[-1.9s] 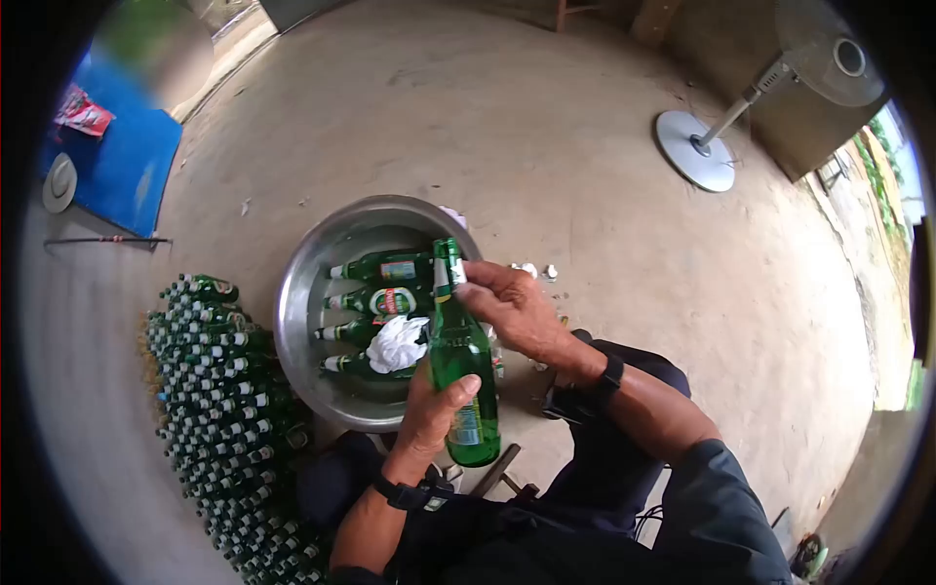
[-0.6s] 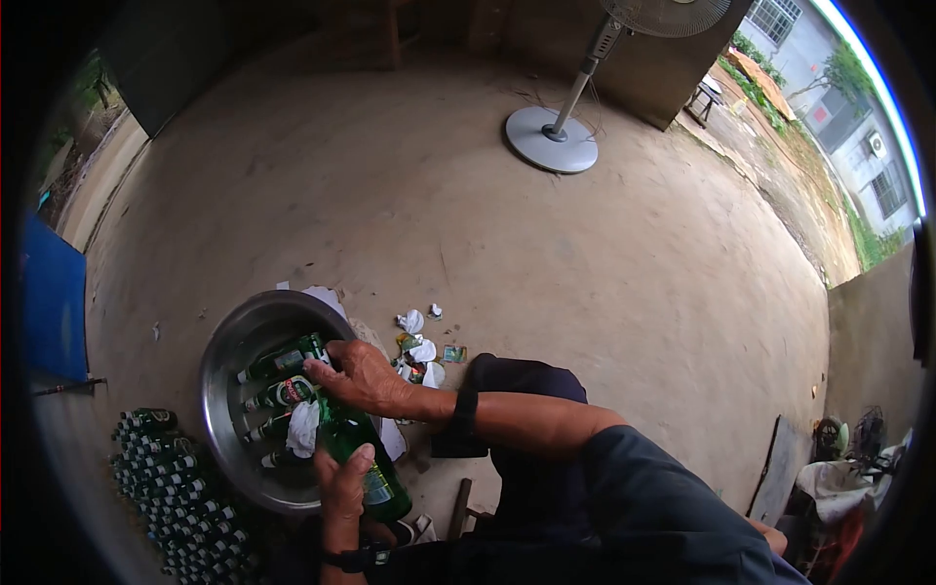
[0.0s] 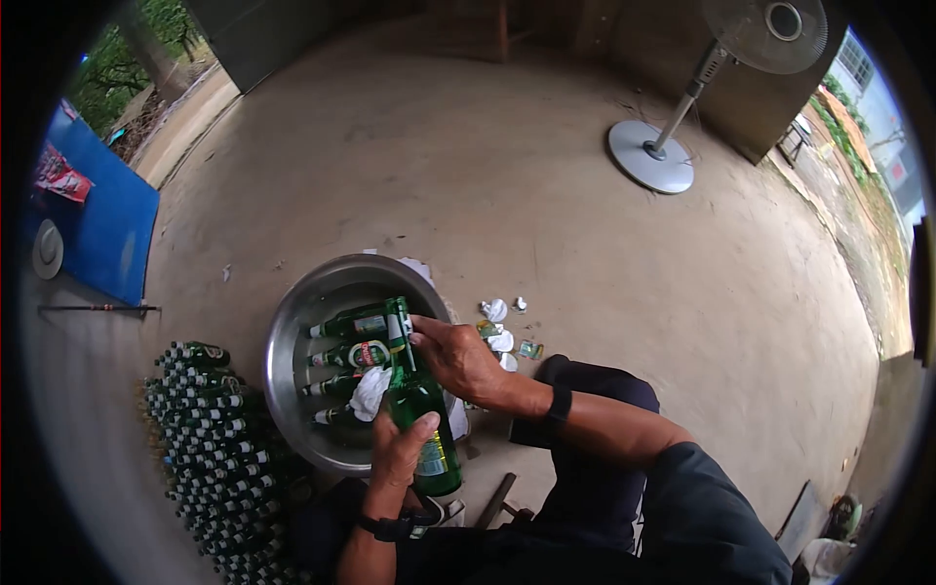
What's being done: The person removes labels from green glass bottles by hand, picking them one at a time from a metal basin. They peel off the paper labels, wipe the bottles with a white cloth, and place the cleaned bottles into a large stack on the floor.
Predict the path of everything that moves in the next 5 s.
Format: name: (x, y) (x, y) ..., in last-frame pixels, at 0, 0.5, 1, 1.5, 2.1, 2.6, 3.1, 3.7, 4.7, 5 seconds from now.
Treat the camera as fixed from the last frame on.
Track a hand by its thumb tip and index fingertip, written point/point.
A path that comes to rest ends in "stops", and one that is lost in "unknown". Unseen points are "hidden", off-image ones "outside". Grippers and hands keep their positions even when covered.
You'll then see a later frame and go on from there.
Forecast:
left hand: (433, 416)/(422, 386) (440, 417)/(425, 386) (440, 424)/(422, 389) (442, 419)/(435, 406) (440, 426)/(429, 395) (413, 421)/(421, 395) (426, 428)/(440, 399) (408, 429)/(437, 409) (432, 433)/(435, 393) (432, 431)/(429, 388)
right hand: (414, 339)/(403, 317) (421, 335)/(424, 333) (431, 347)/(426, 340) (423, 339)/(427, 336) (426, 333)/(422, 330) (397, 364)/(403, 322) (411, 329)/(416, 334) (408, 344)/(403, 312) (417, 327)/(425, 320) (419, 326)/(427, 325)

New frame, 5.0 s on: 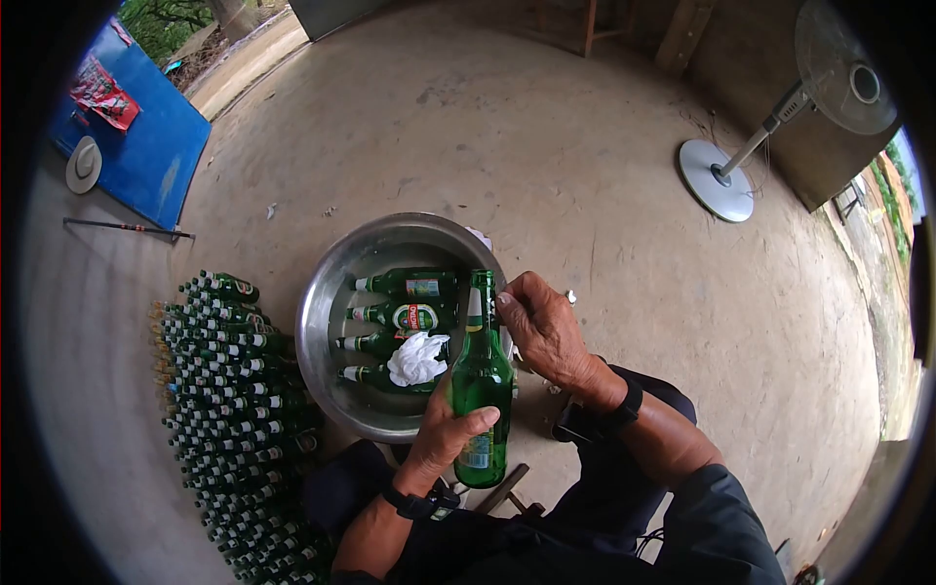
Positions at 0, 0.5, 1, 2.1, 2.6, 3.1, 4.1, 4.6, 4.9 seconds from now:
green glass beer bottle: (481, 383) (484, 384) (472, 378) (452, 382) (451, 374) (463, 375) (461, 385) stops
left hand: (494, 411)/(494, 366) (483, 418)/(507, 384) (475, 405)/(490, 375) (447, 398)/(464, 371) (443, 382)/(469, 369) (452, 381)/(480, 373) (470, 400)/(474, 370) stops
right hand: (500, 299)/(507, 300) (517, 281)/(517, 298) (542, 295)/(551, 287) outside (602, 557)/outside outside (465, 321)/(473, 316) (481, 310)/(485, 310) (483, 320)/(483, 319)

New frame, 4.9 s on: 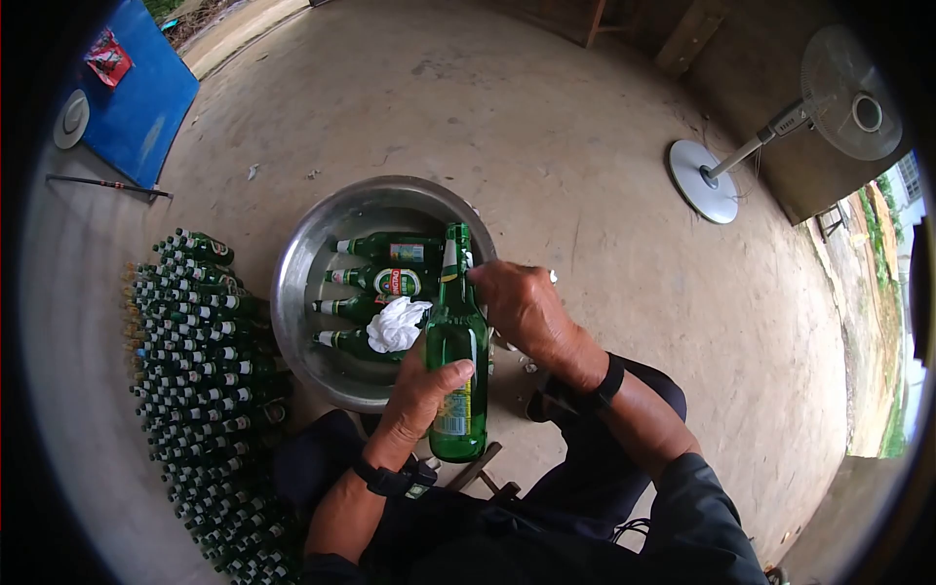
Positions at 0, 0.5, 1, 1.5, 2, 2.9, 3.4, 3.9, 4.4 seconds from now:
left hand: (467, 364)/(471, 334) (479, 374)/(480, 341) (481, 373)/(477, 328) (477, 368)/(466, 329) (496, 381)/(474, 337) (493, 379)/(466, 333) (472, 371)/(471, 324) (486, 370)/(469, 328) (487, 369)/(471, 331)
right hand: (480, 280)/(480, 279) (484, 259)/(494, 264) (485, 258)/(492, 265) (470, 276)/(463, 260) (464, 269)/(476, 283) (444, 296)/(452, 264) (453, 292)/(465, 245) (460, 281)/(480, 252) (459, 275)/(473, 262)

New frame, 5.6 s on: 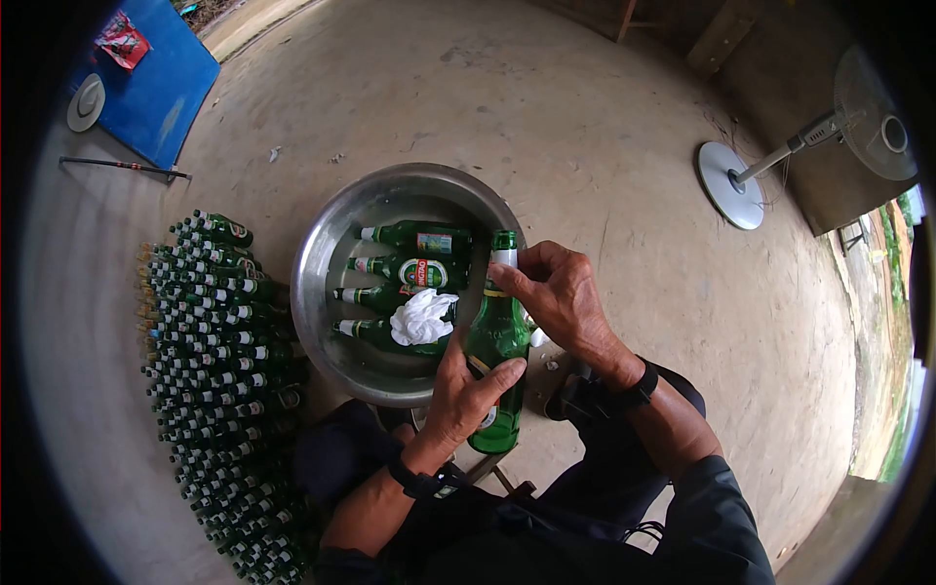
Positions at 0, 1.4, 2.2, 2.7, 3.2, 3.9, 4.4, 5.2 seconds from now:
green glass beer bottle: (497, 347) (499, 347) (505, 350) (494, 345) (482, 335) (464, 338) stops
left hand: (520, 362)/(503, 328) (468, 346)/(519, 357) (459, 334)/(523, 354) (447, 320)/(518, 350) (442, 314)/(508, 325) (429, 309)/(488, 313) (437, 312)/(488, 316) (422, 311)/(485, 323)
right hand: (498, 270)/(514, 271) (499, 282)/(480, 261) (518, 256)/(502, 269) (487, 297)/(486, 277) (699, 364)/(641, 361) (711, 419)/(673, 312) (606, 361)/(576, 332) (525, 275)/(533, 276)

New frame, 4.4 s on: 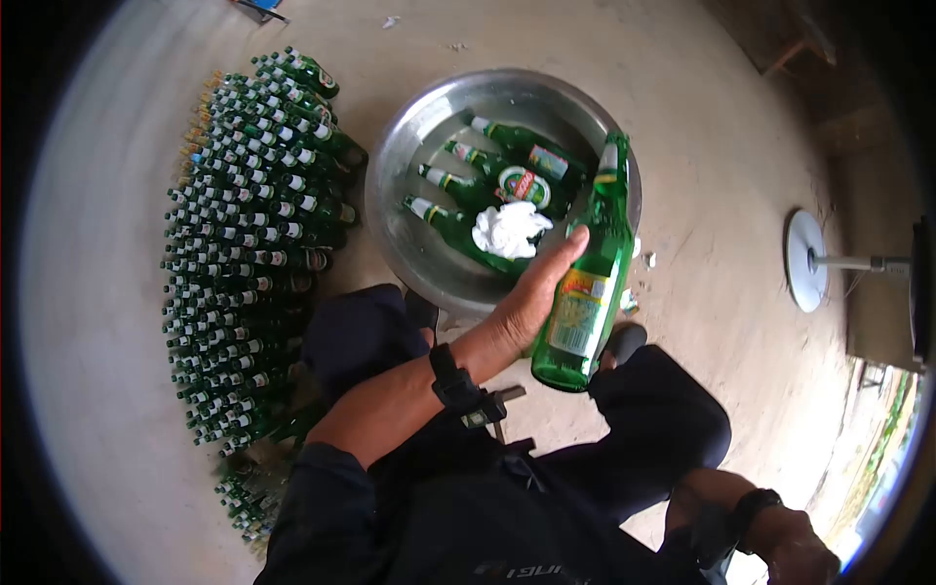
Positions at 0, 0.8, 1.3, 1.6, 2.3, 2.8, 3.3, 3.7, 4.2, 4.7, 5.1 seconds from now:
green glass beer bottle: (591, 269) (592, 268) (603, 272) (592, 277) (626, 306) (621, 302) (622, 300) (625, 299) (627, 296) (638, 288) (642, 297)
left hand: (578, 227)/(620, 256) (561, 219)/(609, 262) (581, 228)/(616, 270) (567, 231)/(604, 275) (607, 251)/(630, 305) (613, 252)/(632, 309) (595, 254)/(617, 291) (593, 251)/(618, 288) (596, 260)/(624, 296) (591, 253)/(624, 292) (632, 288)/(628, 297)
right hand: (789, 352)/(768, 313) (674, 234)/(671, 240) (658, 228)/(654, 223) (648, 228)/(645, 229) (673, 222)/(662, 241) (671, 207)/(650, 216) (688, 206)/(668, 223) (679, 215)/(673, 230) (700, 201)/(671, 226) (697, 231)/(699, 193) (685, 220)/(681, 216)

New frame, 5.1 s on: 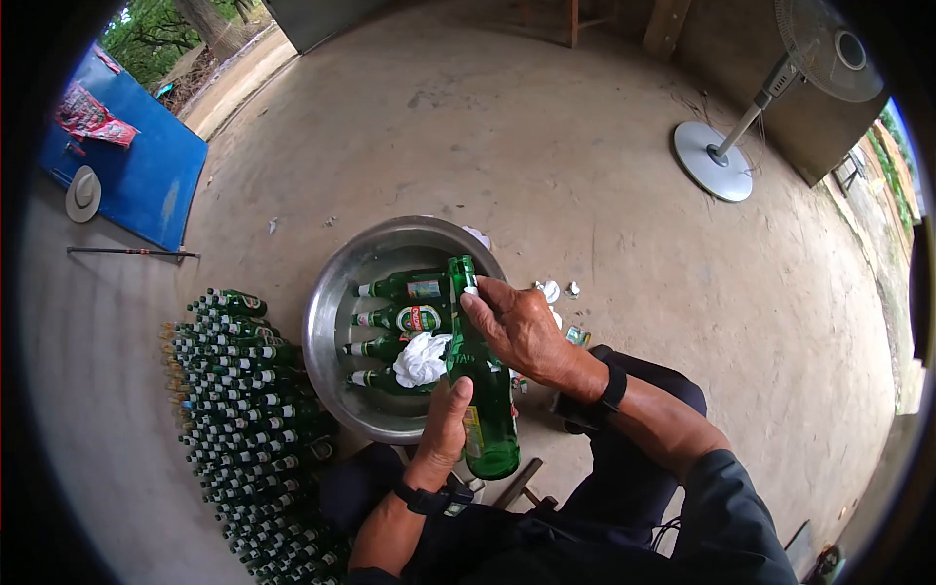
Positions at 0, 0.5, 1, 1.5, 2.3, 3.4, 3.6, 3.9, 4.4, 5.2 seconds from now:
green glass beer bottle: (481, 374) (469, 378) (468, 376) (446, 361) (389, 375) (380, 368) (383, 367) (387, 367) (383, 371) (376, 373)
left hand: (459, 378)/(492, 372) (431, 370)/(496, 384) (426, 363)/(492, 374) (404, 360)/(448, 348) (329, 362)/(387, 327) (370, 348)/(371, 339) (374, 349)/(375, 344) (372, 349)/(375, 343) (361, 346)/(368, 337) (348, 347)/(357, 335)
right hand: (467, 303)/(475, 295) (455, 314)/(451, 292) (461, 308)/(479, 331) (433, 351)/(445, 316) (421, 440)/(408, 378) (410, 399)/(424, 368) (417, 395)/(429, 373) (428, 382)/(434, 359) (424, 396)/(424, 365) (427, 403)/(420, 367)

